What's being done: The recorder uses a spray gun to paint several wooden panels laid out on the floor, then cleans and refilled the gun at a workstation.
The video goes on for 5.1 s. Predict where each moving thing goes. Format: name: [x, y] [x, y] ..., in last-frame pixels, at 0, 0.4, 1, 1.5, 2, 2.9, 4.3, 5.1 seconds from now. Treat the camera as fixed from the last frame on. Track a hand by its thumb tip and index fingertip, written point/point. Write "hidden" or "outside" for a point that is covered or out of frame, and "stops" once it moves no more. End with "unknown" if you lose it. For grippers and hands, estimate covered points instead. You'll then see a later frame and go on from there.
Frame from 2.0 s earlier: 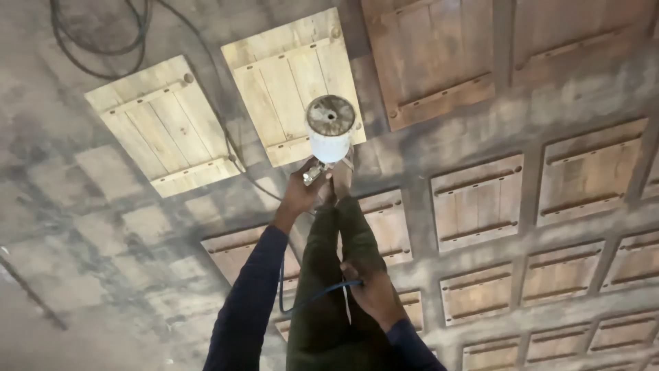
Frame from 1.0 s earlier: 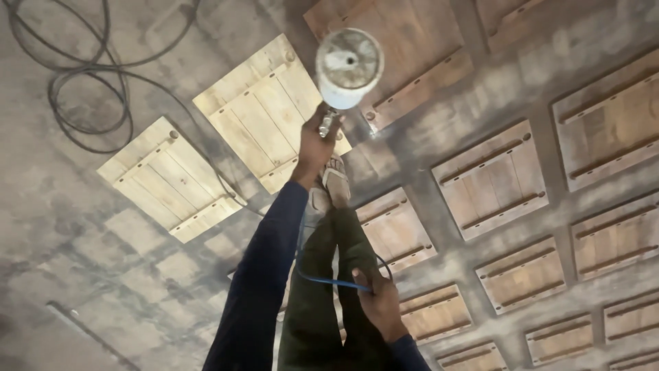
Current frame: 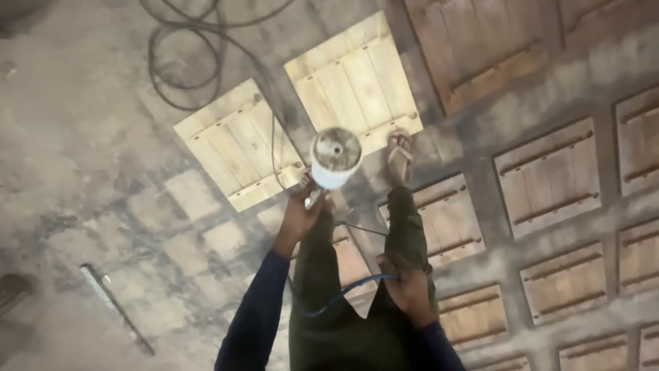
spray gun with white cup: [332, 169] [286, 210] [234, 195] [219, 163] [199, 139] [195, 133] [282, 169] [287, 154]
long blue air hose: [348, 289] [319, 324] [271, 330] [205, 315] [208, 290] [223, 262] [259, 278] [268, 269]
left hand: [324, 197]/[319, 181] [293, 238]/[289, 227] [237, 222]/[238, 214] [222, 194]/[217, 183] [212, 160]/[210, 151] [212, 155]/[209, 149] [274, 198]/[276, 188] [279, 180]/[274, 168]
right hand: [382, 262]/[382, 258] [335, 287]/[338, 276] [306, 294]/[304, 278] [225, 297]/[231, 293] [219, 299]/[226, 299] [242, 261]/[245, 253] [286, 245]/[299, 236] [290, 245]/[300, 236]

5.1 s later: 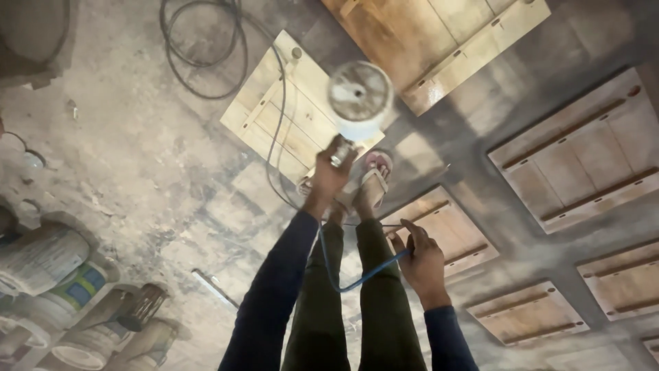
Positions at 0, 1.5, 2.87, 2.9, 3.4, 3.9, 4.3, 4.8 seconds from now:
spray gun with white cup: [357, 112] [325, 25] [404, 32] [394, 21] [424, 19] outside outside outside
long blue air hose: [371, 274] [346, 244] [427, 242] [427, 241] [437, 234] [440, 227] [447, 224] [451, 220]
left hand: [355, 151]/[345, 137] [332, 66]/[326, 57] [408, 84]/[397, 65] [402, 76]/[391, 57] [435, 66]/[419, 51] [406, 35]/[404, 32] [443, 46]/[434, 30] [444, 26]/[434, 10]
right hand: [392, 236]/[403, 221] [377, 217]/[391, 201] [460, 201]/[461, 198] [462, 200]/[463, 197] [472, 196]/[471, 192] [480, 195]/[474, 191] [482, 192]/[474, 188] [488, 184]/[481, 184]

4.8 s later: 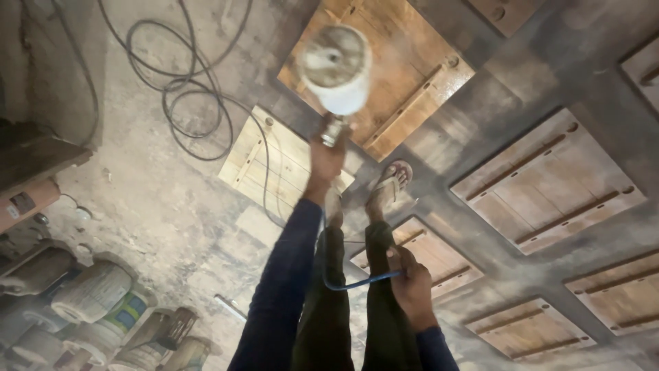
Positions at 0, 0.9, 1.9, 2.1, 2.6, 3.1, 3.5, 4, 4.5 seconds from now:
spray gun with white cup: [337, 83] [345, 101] outside outside outside outside outside outside outside
long blue air hose: [364, 281] [342, 286] [95, 150] [35, 118] outside outside outside outside outside
left hand: [350, 128]/[342, 115] [338, 146]/[333, 128] outside outside outside outside outside outside outside
right hand: [391, 252]/[393, 247] [369, 255]/[373, 247] unknown

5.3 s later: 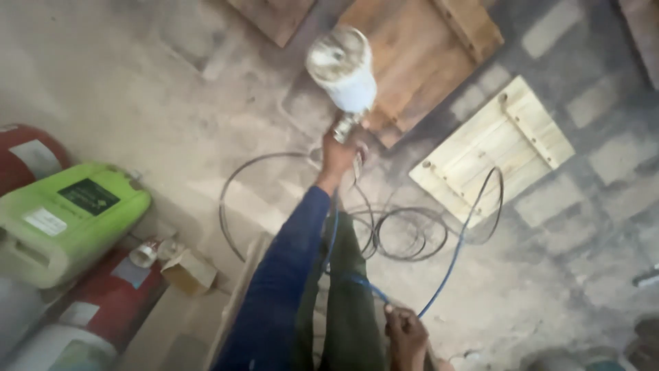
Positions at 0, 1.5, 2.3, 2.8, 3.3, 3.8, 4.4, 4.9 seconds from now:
spray gun with white cup: [346, 82] outside outside outside outside outside outside outside
long blue air hose: [368, 285] hidden outside outside outside outside outside outside
left hand: [363, 126]/[357, 109] outside outside outside outside outside outside outside

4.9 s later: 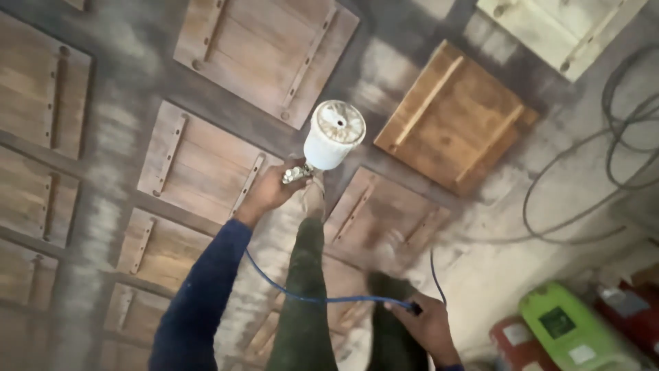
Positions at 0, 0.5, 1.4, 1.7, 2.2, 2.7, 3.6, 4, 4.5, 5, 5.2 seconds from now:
spray gun with white cup: [328, 142] [329, 122] [342, 52] [335, 86] [374, 34] [367, 93] [388, 115] [452, 109] [473, 104] [441, 133] [451, 86]
long blue air hose: [355, 299] [323, 273] [321, 220] [315, 222] [326, 213] [321, 222] [333, 241] [351, 233] [361, 229] [357, 234] [366, 235]
left hand: [305, 181]/[305, 160] [304, 153]/[306, 135] [331, 83]/[327, 68] [315, 119]/[316, 110] [386, 46]/[381, 37] [340, 122]/[339, 107] [359, 142]/[361, 123] [425, 142]/[423, 130] [452, 130]/[450, 115] [412, 164]/[414, 151] [433, 130]/[433, 122]
right hand: [388, 305]/[408, 310] [355, 276]/[370, 283] [342, 227]/[353, 236] [334, 229]/[345, 237] [342, 228]/[350, 240] [341, 230]/[349, 239] [351, 247]/[358, 258] [368, 248]/[373, 260] [373, 246]/[376, 263] [377, 252]/[380, 269] [382, 254]/[384, 270]

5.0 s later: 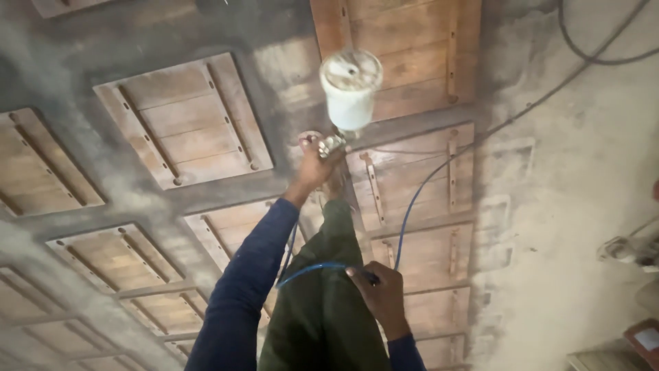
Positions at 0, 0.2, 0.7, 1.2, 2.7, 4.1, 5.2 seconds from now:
spray gun with white cup: [349, 101] [300, 72] [327, 102] [312, 113] [168, 26] [342, 41] [397, 26]
long blue air hose: [321, 266] [327, 264] [325, 269] [322, 269] [282, 214] [547, 208] [588, 154]
left hand: [344, 153]/[340, 137] [322, 122]/[318, 113] [325, 153]/[322, 136] [306, 158]/[295, 141] [203, 80]/[199, 65] [390, 58]/[377, 58] [440, 44]/[433, 46]
right hand: [350, 270]/[366, 280] [353, 271]/[368, 280] [353, 272]/[367, 279] [349, 271]/[361, 275] [319, 211]/[344, 222] [626, 205]/[643, 196] [645, 107]/[657, 111]

